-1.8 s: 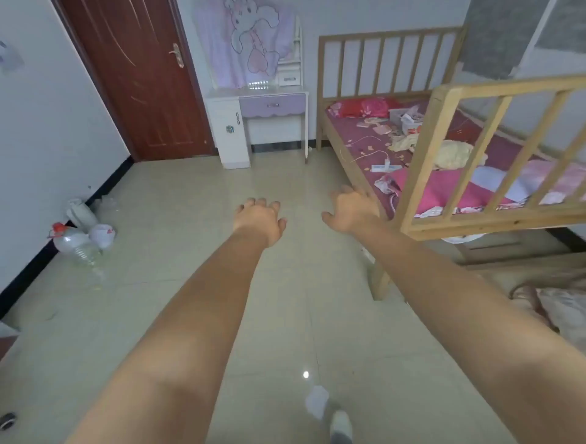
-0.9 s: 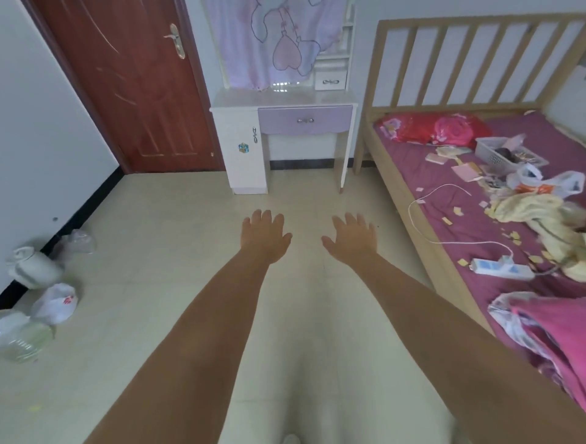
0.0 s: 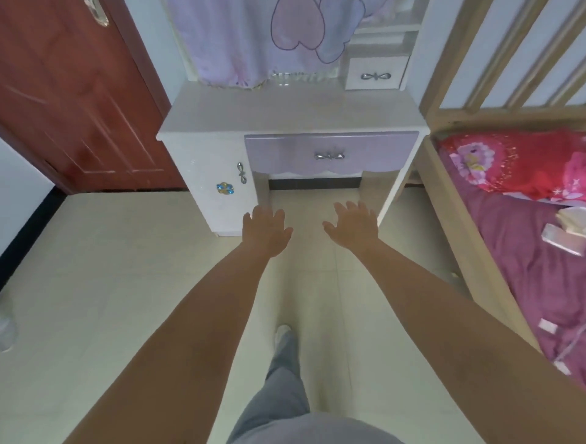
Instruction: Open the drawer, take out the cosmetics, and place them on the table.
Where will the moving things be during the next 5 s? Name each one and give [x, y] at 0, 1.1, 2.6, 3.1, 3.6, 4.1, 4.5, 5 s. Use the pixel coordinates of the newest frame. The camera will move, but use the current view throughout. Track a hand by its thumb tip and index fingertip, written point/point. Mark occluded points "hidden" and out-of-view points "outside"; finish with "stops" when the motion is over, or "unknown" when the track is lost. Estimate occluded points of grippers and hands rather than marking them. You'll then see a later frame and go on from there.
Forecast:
wide drawer with lilac front: [331, 154] [331, 163] [337, 199] stops
rounded pink compact: hidden hidden hidden [274, 170] [199, 123] [181, 129] [176, 121] [177, 121]
square silver box with circle design: hidden hidden [299, 178] [298, 167] [226, 111] [204, 120] stops
left hand: [289, 226]/[277, 211] [281, 160]/[284, 145] [270, 175]/[270, 170] [269, 162]/[267, 159] [193, 112]/[187, 109] [168, 112]/[165, 116] [182, 118]/[181, 118] [267, 172]/[272, 170]
right hand: [325, 221]/[336, 206] [324, 175]/[328, 167] [297, 171]/[296, 169] [297, 164]/[296, 162] [229, 105]/[234, 103] [208, 116]/[212, 114] [212, 116]/[216, 114] [298, 173]/[306, 162]

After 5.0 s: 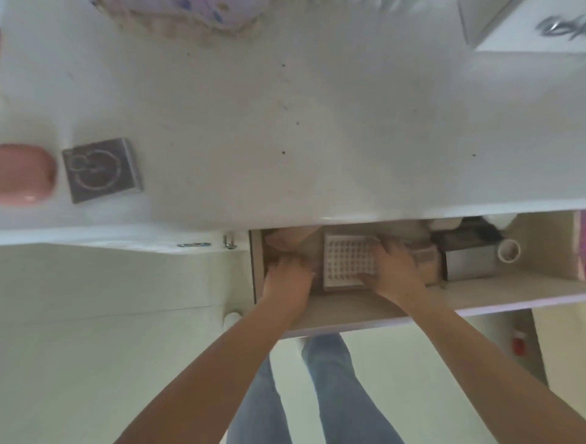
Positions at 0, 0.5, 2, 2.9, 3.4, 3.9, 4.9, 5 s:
small clear plastic case: hidden [307, 284] hidden [184, 179] stops
clear false eyelash tray: [352, 262] [351, 278] [267, 177] stops
dark nine-pan eyeshadow palette: hidden [319, 267] [319, 267] [376, 258] [419, 252] [374, 157] [365, 180] [364, 180]
rectangular silver palette: [471, 262] [471, 262] [471, 262] [467, 259] [471, 246] [472, 158] [426, 178] [431, 177]
left hand: [294, 274]/[298, 256] [294, 277]/[298, 265] [184, 183]/[184, 156] [336, 263]/[329, 258] [421, 241]/[406, 227] [378, 134]/[352, 107] [357, 188]/[353, 174] [355, 223]/[362, 209]
right hand: [357, 271]/[367, 234] [369, 270]/[363, 255] [291, 146]/[284, 128] [464, 264]/[452, 246] [494, 248]/[488, 239] [477, 131]/[461, 110] [416, 167]/[414, 161] [426, 164]/[423, 157]

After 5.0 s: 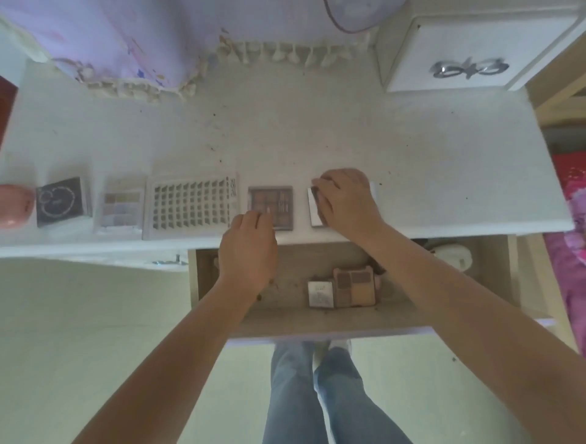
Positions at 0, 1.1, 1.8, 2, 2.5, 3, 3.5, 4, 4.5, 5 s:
small mauve eyeshadow palette: hidden [362, 259] [410, 199] [404, 199] stops
tan contour palette: [354, 287] [445, 267] [453, 197] [440, 197] [461, 196] stops
peach cosmetic tube: [242, 261] [242, 261] [242, 261] [242, 261] [242, 261] [246, 258] [272, 275] [370, 280] [507, 187] [497, 173]
beige foundation bottle with black cap: [381, 245] [381, 245] [381, 245] [381, 245] [381, 245] [373, 245] [350, 264] [444, 301] [571, 208] [542, 190]
left hand: [258, 246]/[262, 234] [356, 273]/[349, 272] [396, 254]/[414, 235] [390, 254]/[409, 235] [374, 279]/[365, 277] [251, 280]/[236, 252] [272, 291]/[262, 280] [377, 303]/[357, 286] [532, 199]/[490, 180] [517, 179]/[480, 172]
right hand: [325, 194]/[322, 188] [452, 264]/[460, 248] [475, 173]/[463, 165] [462, 174]/[448, 169] [449, 269]/[438, 267] [358, 271]/[356, 246] [338, 280]/[334, 257] [434, 339]/[429, 293] [567, 234]/[555, 198] [547, 218]/[531, 191]

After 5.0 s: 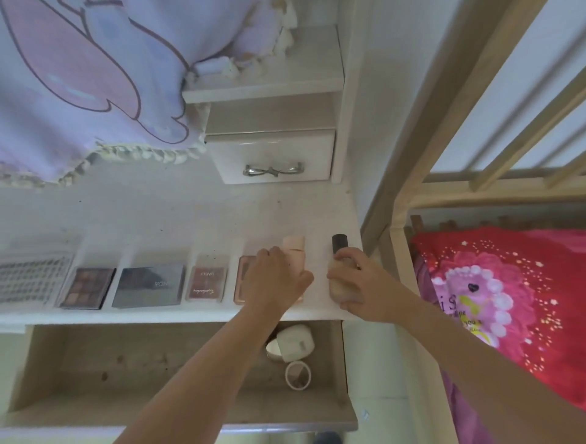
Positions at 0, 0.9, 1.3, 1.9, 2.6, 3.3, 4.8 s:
peach cosmetic tube: [293, 258] [256, 255] [262, 223] [306, 202] [315, 203] stops
beige foundation bottle with black cap: [342, 275] [317, 274] [314, 269] stops
tiny clear square eyeshadow case: [189, 372] [189, 372] [189, 372] [189, 372] [189, 372] [188, 376] [238, 215]
white oval bottle: [292, 343] [292, 343] [292, 343] [292, 343] [292, 343] [283, 347] [279, 205]
left hand: [304, 265]/[279, 256] [266, 259]/[244, 248] [264, 235]/[248, 222] [301, 215]/[292, 196] [303, 210]/[288, 200] [194, 384]/[182, 360] [238, 210]/[229, 206]
right hand: [339, 304]/[328, 276] [316, 307]/[313, 273] [332, 255]/[332, 246] [339, 252]/[336, 250] [342, 253]/[343, 245] [285, 370]/[282, 333] [273, 196]/[282, 179]

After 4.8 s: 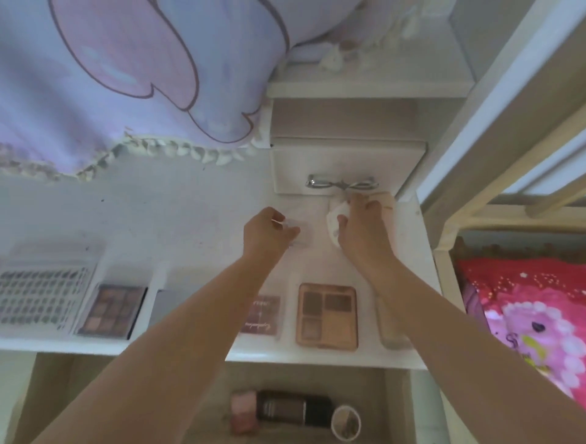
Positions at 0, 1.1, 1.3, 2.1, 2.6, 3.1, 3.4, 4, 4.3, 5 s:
tiny clear square eyeshadow case: [293, 231] [310, 217] stops
small pink square blush: [244, 411] hidden hidden [243, 403] [253, 246] [278, 216] [273, 218] stops
small round white jar: [345, 422] [338, 418] [341, 415] [336, 416] [326, 258] [309, 246] stops
dark brown rectangular foundation bottle: [293, 408] [293, 408] [293, 408] [293, 408] [293, 408] [293, 408] [293, 408] [282, 429] [279, 443] [226, 234]
left hand: [294, 226]/[283, 220] [261, 417]/[253, 390] [241, 408]/[243, 377] [249, 415]/[244, 384] [253, 260]/[239, 219] [282, 220]/[262, 210] [277, 255]/[263, 237] outside outside [173, 291]/[173, 274]
right hand: [341, 214]/[349, 194] [318, 440]/[332, 404] [320, 439]/[335, 391] [330, 433]/[332, 393] [309, 274]/[325, 235] [298, 257]/[307, 235] [314, 306]/[315, 304] [290, 442]/[302, 435] outside [215, 210]/[227, 194]

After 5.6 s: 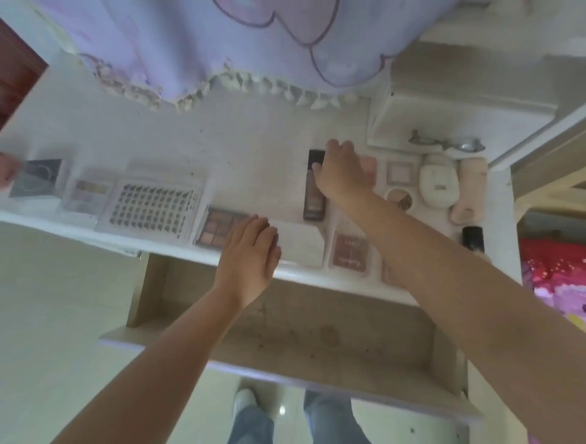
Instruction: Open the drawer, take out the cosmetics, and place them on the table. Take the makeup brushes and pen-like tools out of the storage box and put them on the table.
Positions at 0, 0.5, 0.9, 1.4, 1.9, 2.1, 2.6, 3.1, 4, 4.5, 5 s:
wide drawer with lilac front: [293, 334] [293, 334] [292, 340] [291, 301] [293, 314] [293, 314] hidden hidden hidden hidden hidden
left hand: [275, 248]/[268, 245] [199, 390]/[215, 328] [196, 374]/[210, 306] [207, 316]/[206, 250] [229, 315]/[221, 274] [115, 382]/[79, 336] unknown
right hand: [319, 158]/[329, 147] [306, 430]/[322, 363] [324, 411]/[346, 343] [326, 337]/[356, 270] [288, 326]/[294, 279] [156, 359]/[144, 302] unknown

